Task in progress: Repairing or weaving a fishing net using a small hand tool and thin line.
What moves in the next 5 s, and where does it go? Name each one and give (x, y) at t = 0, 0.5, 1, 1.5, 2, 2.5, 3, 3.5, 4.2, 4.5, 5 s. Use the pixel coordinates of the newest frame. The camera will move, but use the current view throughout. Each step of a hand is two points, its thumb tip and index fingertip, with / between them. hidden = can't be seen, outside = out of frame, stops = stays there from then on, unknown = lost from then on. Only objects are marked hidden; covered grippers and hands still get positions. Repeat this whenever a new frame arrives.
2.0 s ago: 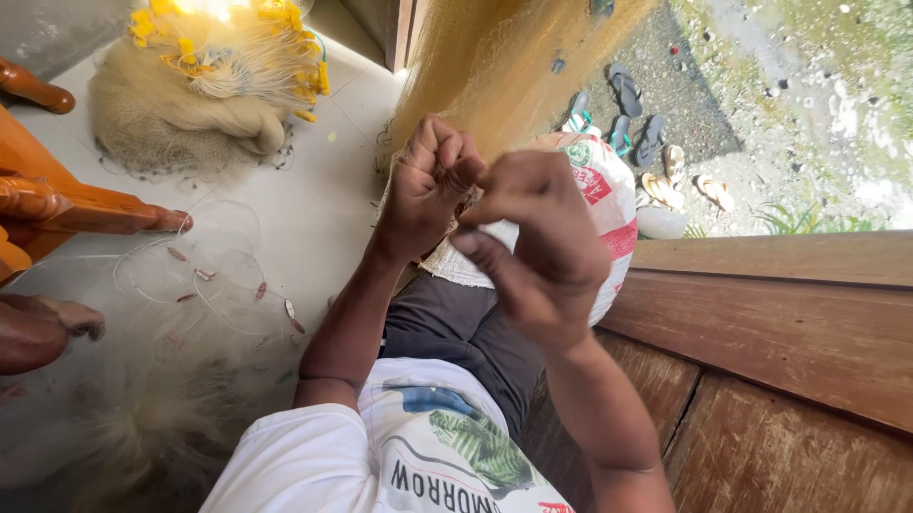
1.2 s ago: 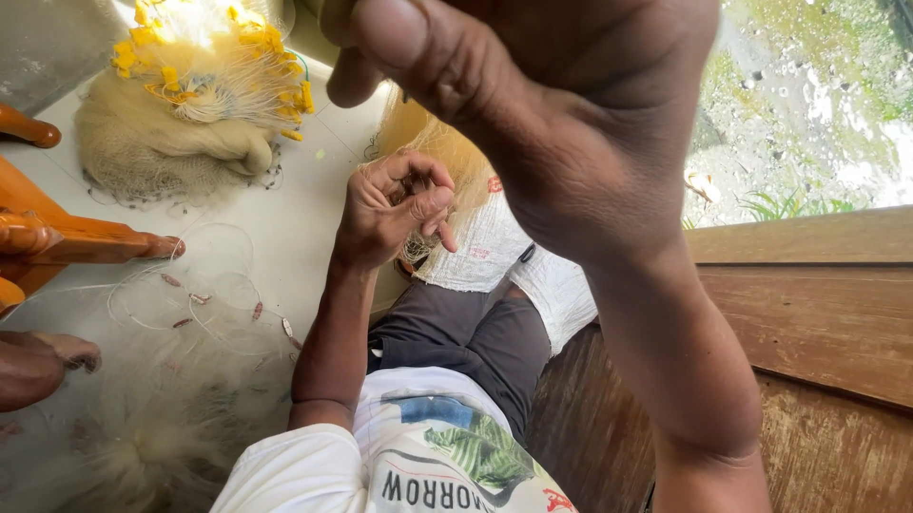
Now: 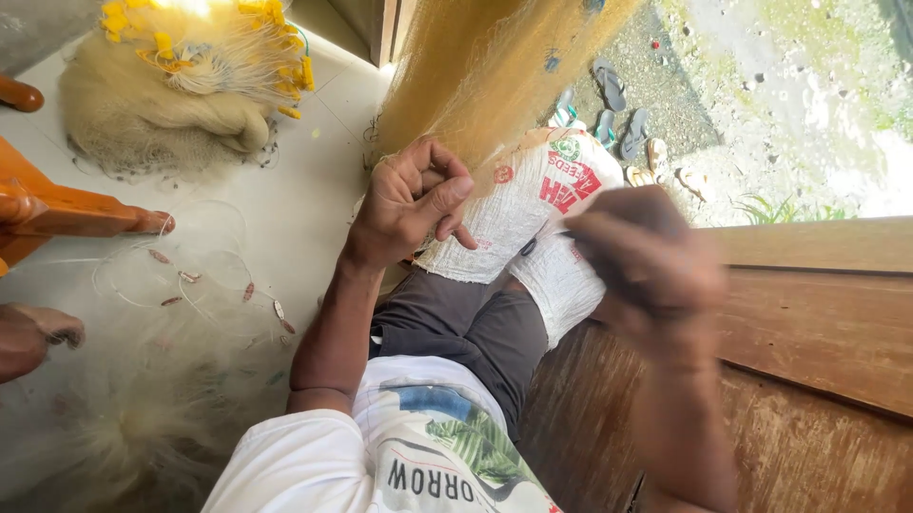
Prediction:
dark netting needle: (588, 251) (502, 225) (484, 203) (606, 171) (519, 168) (549, 175) (562, 168) (582, 146) (614, 133) (612, 120) (655, 141)
golden fine-mesh fishing net: (478, 78) (467, 83) (458, 91) (470, 98) (467, 102) (469, 109) (466, 110) (465, 112) (459, 113) (462, 121) (477, 130)
left hand: (467, 191)/(460, 184) (465, 187)/(463, 184) (475, 188)/(471, 185) (462, 210)/(476, 170) (442, 183)/(446, 179) (454, 198)/(458, 188) (447, 191)/(457, 182) (457, 200)/(460, 184) (464, 200)/(465, 187) (469, 209)/(471, 202) (492, 215)/(494, 208)
right hand: (587, 256)/(569, 223) (491, 212)/(487, 206) (472, 205)/(492, 174) (619, 181)/(629, 161) (504, 179)/(517, 145) (518, 187)/(527, 181) (511, 185)/(521, 182) (522, 165)/(534, 158) (562, 148)/(558, 145) (576, 147)/(564, 138) (606, 157)/(595, 155)

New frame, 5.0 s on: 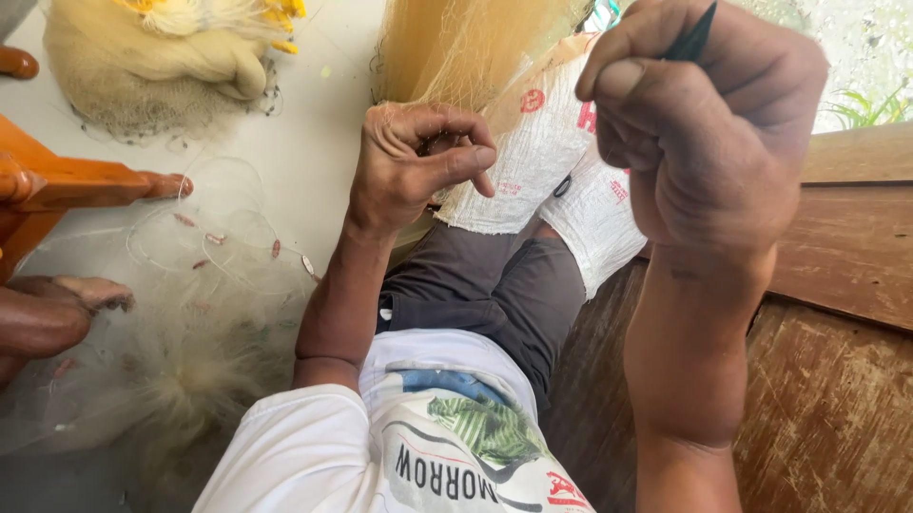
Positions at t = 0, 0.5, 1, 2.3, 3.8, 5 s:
dark netting needle: (693, 37) (449, 282) hidden (577, 215) (474, 188) (494, 167)
golden fine-mesh fishing net: (459, 54) (491, 39) (515, 15) (480, 12) (449, 28) (430, 27)
left hand: (489, 163)/(490, 155) (472, 169)/(482, 162) (475, 176)/(481, 180) (486, 166)/(445, 199) (491, 180)/(462, 198) (453, 182)/(423, 192)
right hand: (621, 70)/(606, 70) (409, 264)/(399, 248) (415, 253)/(401, 228) (567, 214)/(570, 186) (486, 190)/(473, 171) (508, 158)/(487, 155)

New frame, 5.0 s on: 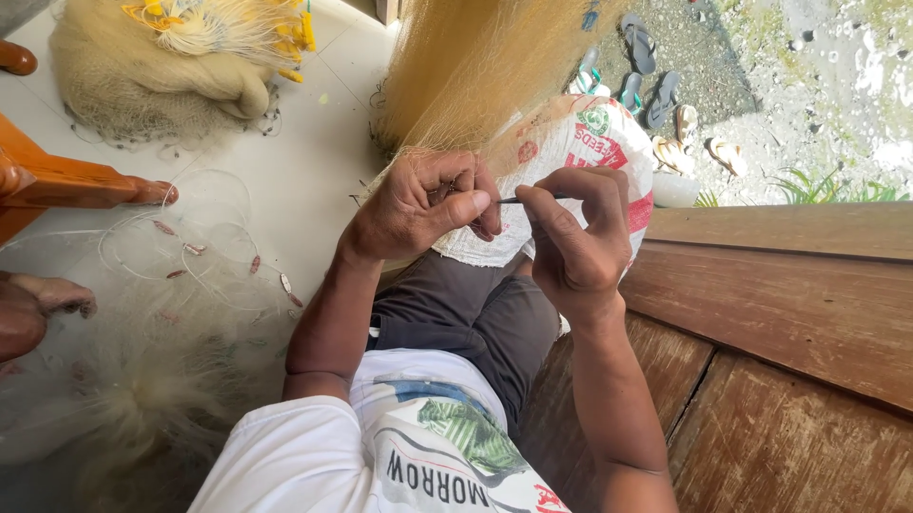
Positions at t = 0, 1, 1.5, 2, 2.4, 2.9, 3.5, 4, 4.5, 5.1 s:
dark netting needle: (519, 200) (477, 266) (557, 257) (549, 260) (575, 247) (620, 256) (640, 254) (671, 260) (639, 261) (556, 208)
golden fine-mesh fishing net: (478, 76) (478, 67) (485, 69) (474, 72) (476, 77) (475, 78) (473, 79) (471, 80) (473, 69) outside
left hand: (479, 209)/(451, 215) (477, 199)/(452, 227) (481, 225)/(432, 217) (493, 220)/(429, 223) (501, 226)/(435, 225) (488, 219)/(430, 221) (485, 218)/(429, 220) (482, 223)/(435, 213) (487, 223)/(453, 179) (454, 136)/(469, 133)
right hand: (532, 193)/(515, 189) (454, 304)/(441, 319) (527, 232)/(531, 207) (505, 244)/(497, 241) (530, 237)/(523, 238) (573, 251)/(561, 244) (586, 246)/(573, 239) (616, 262)/(603, 247) (595, 251)/(585, 241) (531, 191)/(524, 190)

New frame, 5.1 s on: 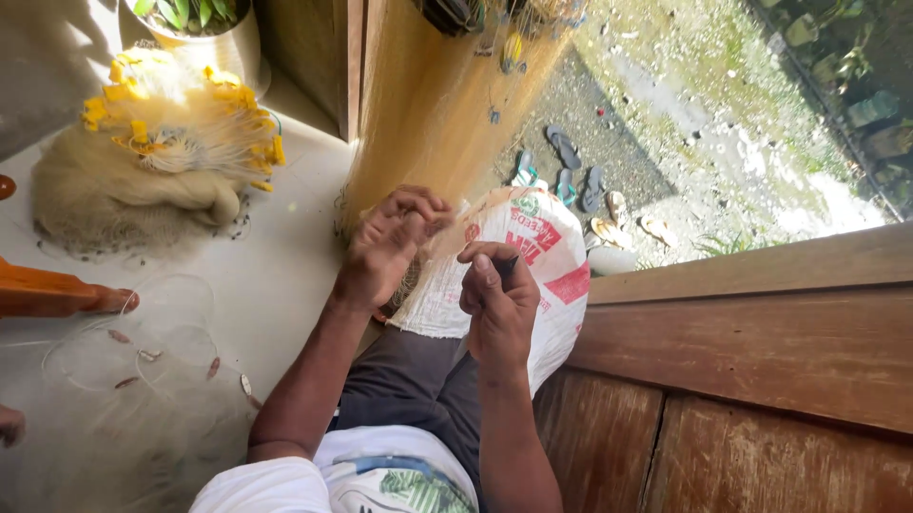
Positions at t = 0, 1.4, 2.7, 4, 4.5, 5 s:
dark netting needle: (504, 266) (487, 268) (477, 225) hidden (247, 460) (505, 256)
golden fine-mesh fishing net: (442, 111) (423, 116) (411, 121) (428, 125) (436, 129) (420, 126)
left hand: (419, 216)/(430, 214) (412, 211)/(415, 218) (429, 219)/(433, 219) (439, 219)/(439, 226) (447, 266)/(419, 232) (440, 245)/(424, 237)
right hand: (483, 254)/(478, 254) (463, 258)/(463, 259) (449, 217)/(457, 230) (369, 317)/(379, 333) (270, 448)/(259, 439) (506, 255)/(500, 245)

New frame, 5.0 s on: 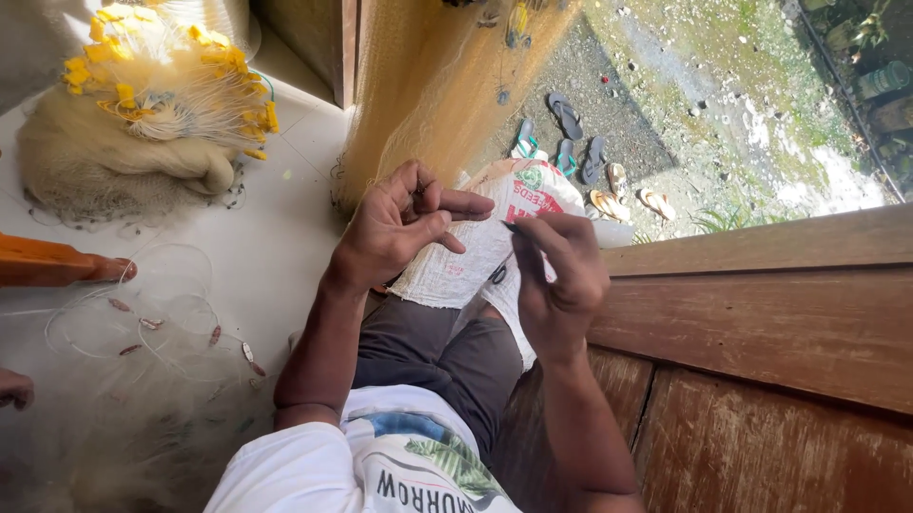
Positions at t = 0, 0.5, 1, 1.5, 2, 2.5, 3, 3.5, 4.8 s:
dark netting needle: (518, 231) (498, 215) (482, 214) (477, 218) (484, 215) (479, 215) (480, 227) (485, 198) (459, 186)
left hand: (449, 217)/(432, 208) (451, 215)/(434, 212) (454, 214)/(439, 211) (464, 223)/(449, 213) (451, 216)/(440, 211) (452, 218)/(444, 213) (449, 219)/(442, 217) (422, 200)/(402, 190) (441, 192)/(393, 192)
right hand: (518, 229)/(513, 219) (505, 212)/(497, 213) (499, 212)/(489, 214) (488, 217)/(479, 218) (497, 214)/(493, 214) (497, 213)/(481, 205) (488, 229)/(484, 222) (475, 218)/(471, 202) (454, 197)/(461, 199)

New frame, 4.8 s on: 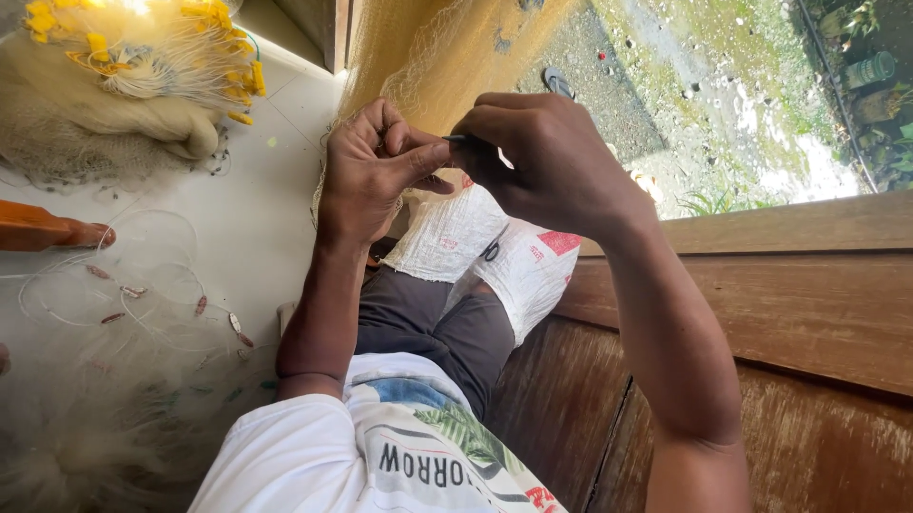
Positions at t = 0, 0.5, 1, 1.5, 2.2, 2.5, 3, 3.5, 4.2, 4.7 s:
dark netting needle: (465, 144) (490, 193) (498, 239) (476, 258) (466, 273) (462, 275) (456, 290) (461, 294) (457, 297) (463, 292)
golden fine-mesh fishing net: (435, 57) (439, 71) (432, 66) (451, 61) (466, 67) (465, 72) (471, 91) (494, 114) (488, 108) (481, 109)
left hand: (445, 151)/(395, 149) (448, 159)/(394, 148) (459, 162)/(407, 171) (459, 164)/(407, 170) (466, 166)/(416, 173) (470, 174)/(421, 180) (465, 184)/(415, 190) (477, 202)/(433, 206) (475, 204)/(432, 211) (460, 193)/(421, 204)
right hand: (460, 155)/(468, 158) (489, 198)/(479, 195) (469, 233)/(462, 219) (448, 245)/(441, 230) (437, 254)/(430, 247) (438, 254)/(428, 250) (436, 265)/(424, 265) (444, 272)/(434, 271) stops

